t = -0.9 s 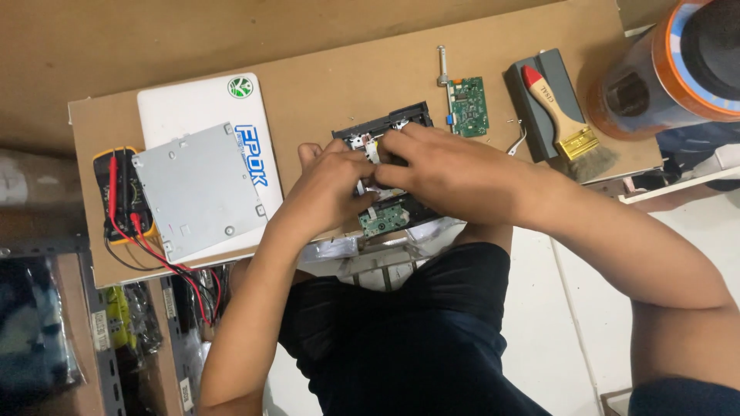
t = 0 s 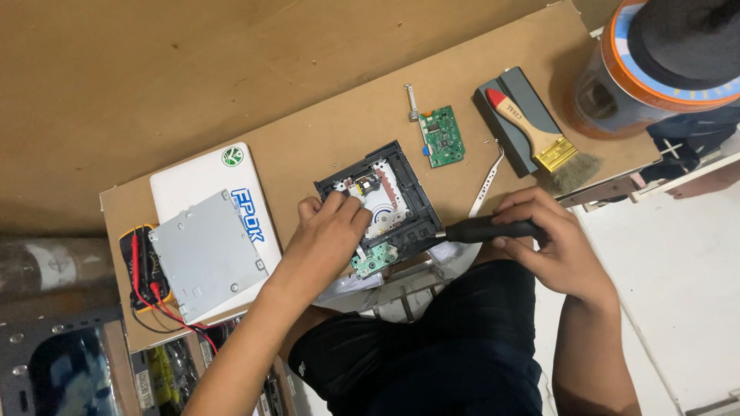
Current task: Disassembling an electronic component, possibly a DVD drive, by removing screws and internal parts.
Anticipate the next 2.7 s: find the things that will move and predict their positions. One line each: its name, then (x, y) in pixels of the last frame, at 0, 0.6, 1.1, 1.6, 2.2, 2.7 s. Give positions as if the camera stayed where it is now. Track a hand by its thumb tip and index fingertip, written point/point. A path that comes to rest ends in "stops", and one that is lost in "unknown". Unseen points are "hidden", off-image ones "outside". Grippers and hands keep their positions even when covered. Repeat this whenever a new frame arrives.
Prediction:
black-handled screwdriver: (486, 230) (480, 243) (483, 246) (483, 248) (492, 249) (495, 250)
left hand: (354, 231)/(361, 226) (365, 224)/(358, 223) (359, 225)/(355, 218) (362, 220)/(354, 221) (394, 202)/(392, 204) (393, 201)/(394, 202)
right hand: (498, 238)/(495, 220) (492, 252)/(490, 236) (497, 254)/(497, 241) (497, 257)/(497, 244) (505, 257)/(507, 245) (508, 257)/(510, 245)

